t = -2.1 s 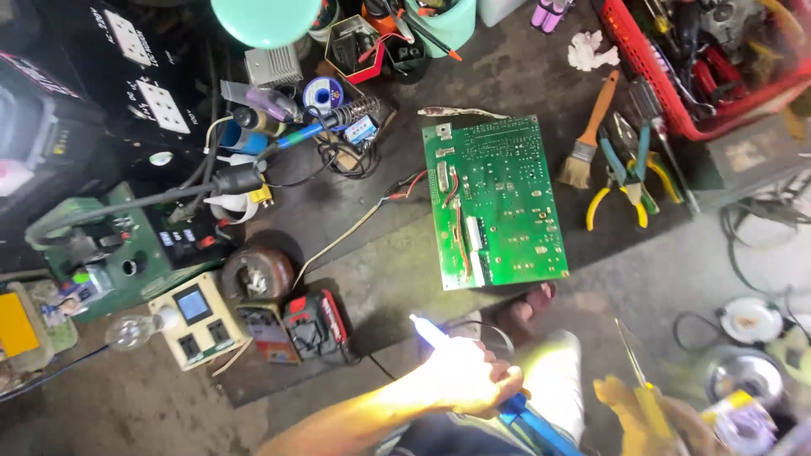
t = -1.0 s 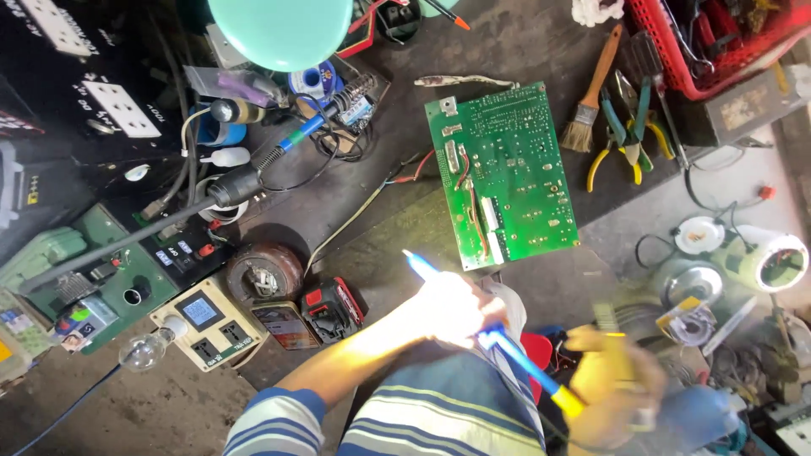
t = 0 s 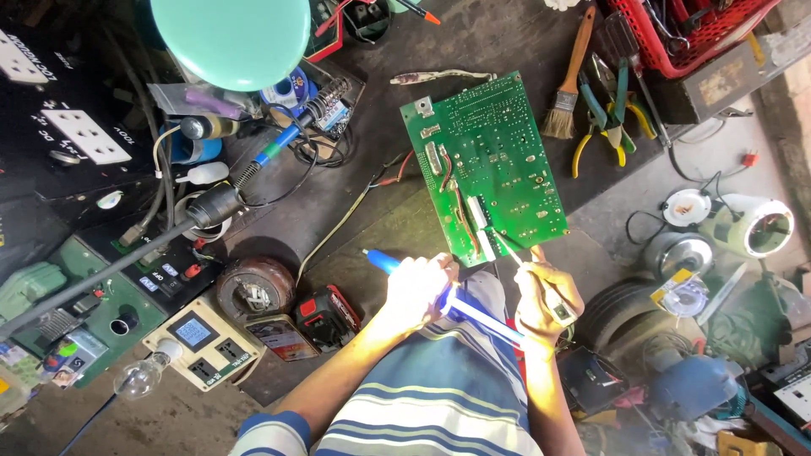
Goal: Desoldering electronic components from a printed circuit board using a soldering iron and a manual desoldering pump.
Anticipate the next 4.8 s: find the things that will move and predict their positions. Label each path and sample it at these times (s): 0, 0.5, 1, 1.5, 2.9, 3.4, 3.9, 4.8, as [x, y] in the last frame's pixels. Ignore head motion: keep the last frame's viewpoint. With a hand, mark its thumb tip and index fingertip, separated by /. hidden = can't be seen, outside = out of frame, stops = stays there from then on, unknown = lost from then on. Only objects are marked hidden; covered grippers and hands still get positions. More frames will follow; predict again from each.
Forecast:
blue and yellow desoldering pump: [441, 294] [443, 296] [441, 297] [438, 297] [481, 279] [537, 260] [533, 254] [526, 250]
yellow-handled soldering iron: [537, 280] [541, 281] [543, 280] [549, 282] [549, 287] [547, 289] [548, 291] [553, 293]
left hand: [450, 292]/[455, 271] [452, 298]/[459, 274] [445, 303]/[454, 271] [439, 303]/[448, 271] [489, 331]/[476, 239] [554, 290]/[545, 233] [550, 267]/[544, 234] [517, 276]/[532, 226]

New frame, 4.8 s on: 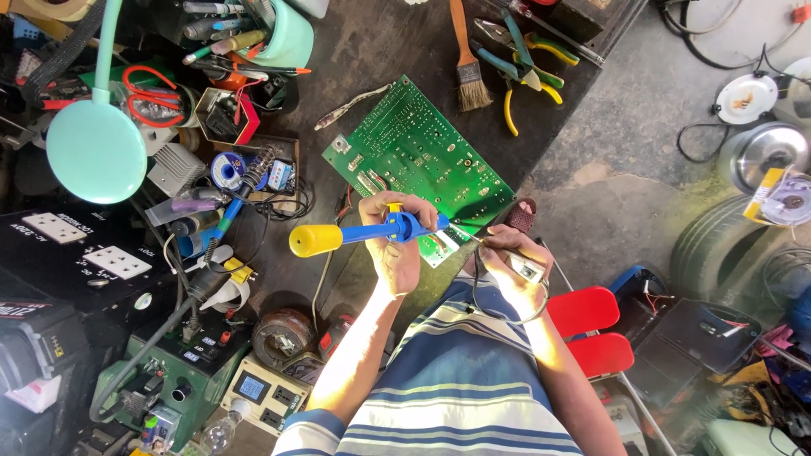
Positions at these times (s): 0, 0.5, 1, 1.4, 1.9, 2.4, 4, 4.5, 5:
blue and yellow desoldering pump: [393, 228] [389, 232] [383, 227] [301, 268] [419, 298] [398, 277] stops
yellow-handled soldering iron: [506, 255] [507, 254] [504, 255] [546, 236] [545, 249] [513, 245] [495, 287] [469, 308] [501, 291]
left hand: [382, 254]/[400, 204] [386, 249]/[399, 205] [364, 234]/[392, 206] [293, 294]/[315, 248] [426, 306]/[422, 290] [414, 290]/[405, 265] [452, 279]/[469, 278] [431, 304]/[443, 299] [319, 244]/[326, 251]
right hand: [480, 250]/[489, 244] [482, 249]/[489, 242] [481, 252]/[487, 247] [529, 237]/[535, 231] [531, 244]/[540, 238] [482, 234]/[487, 237] [472, 276]/[473, 281] [448, 309]/[463, 309] [470, 288]/[477, 280]

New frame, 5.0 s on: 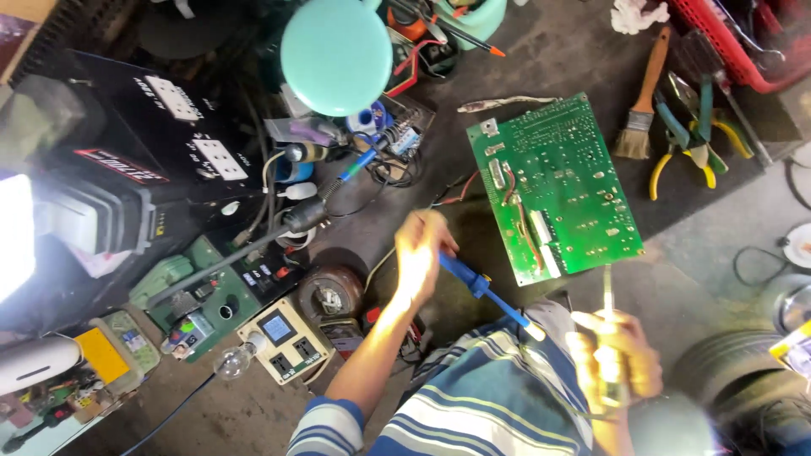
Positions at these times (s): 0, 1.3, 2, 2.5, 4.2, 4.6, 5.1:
yellow-handled soldering iron: [610, 345] [629, 328] [614, 299] [618, 304] [661, 321] [625, 314] [614, 308]
left hand: [445, 225]/[447, 235] [455, 223]/[455, 219] [522, 280]/[519, 283] [524, 287]/[523, 293] [525, 288]/[524, 293] [524, 286]/[524, 291] [529, 286]/[530, 292]
right hand: [574, 328]/[584, 323] [623, 328]/[628, 312] [595, 284]/[595, 285] [614, 299]/[606, 295] [671, 325]/[663, 323] [606, 302]/[612, 297] [595, 293]/[600, 288]

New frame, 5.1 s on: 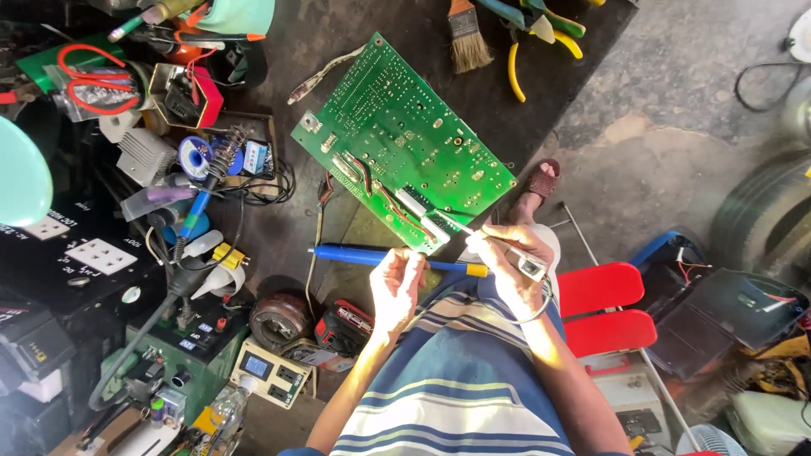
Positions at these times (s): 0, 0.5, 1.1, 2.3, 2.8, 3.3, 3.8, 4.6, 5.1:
yellow-handled soldering iron: [501, 248] [498, 254] [475, 267] [486, 261] [485, 262] [480, 271] [472, 272] [509, 269] [502, 263]
left hand: [422, 255]/[426, 261] [422, 257]/[425, 261] [421, 257]/[424, 262] [420, 257]/[421, 263] [420, 257]/[421, 263] [419, 258]/[421, 263] [419, 258]/[421, 263] [418, 258]/[420, 264] [408, 254]/[409, 259]
right hand: [476, 241]/[481, 232] [474, 247]/[483, 238] [454, 264]/[460, 257] [465, 254]/[466, 259] [459, 253]/[458, 256] [460, 264]/[460, 265] [458, 263]/[461, 261] [489, 257]/[496, 263] [483, 252]/[485, 259]

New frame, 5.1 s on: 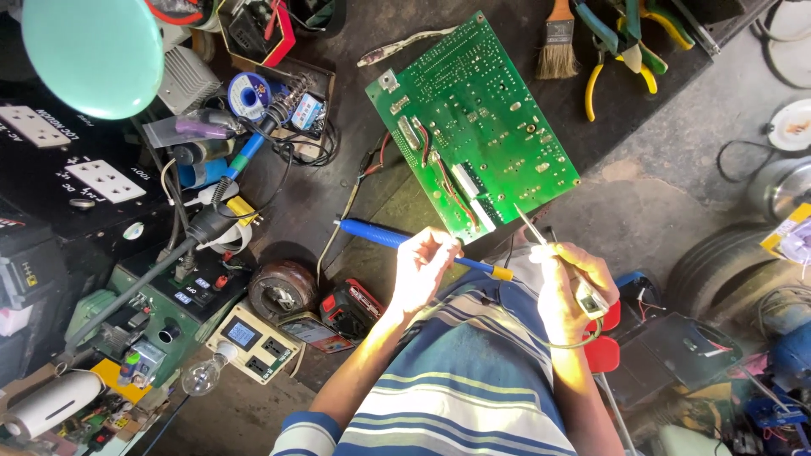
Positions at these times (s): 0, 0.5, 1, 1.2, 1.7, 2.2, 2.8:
blue and yellow desoldering pump: [421, 248] [421, 248] [422, 250] [422, 250] [460, 306] [478, 322] [495, 338]
yellow-handled soldering iron: [563, 266] [564, 260] [555, 263] [595, 264] [621, 302] [645, 322] [653, 336]
left hand: [459, 242]/[458, 247] [432, 250]/[433, 253] [413, 259]/[423, 236] [412, 259]/[422, 239] [463, 308]/[454, 290] [481, 327]/[462, 320] [492, 349]/[481, 336]
right hand: [545, 252]/[545, 259] [539, 246]/[544, 244] [529, 245]/[534, 249] [614, 283]/[581, 256] [603, 322]/[631, 299] [666, 334]/[641, 312] [662, 337]/[652, 331]

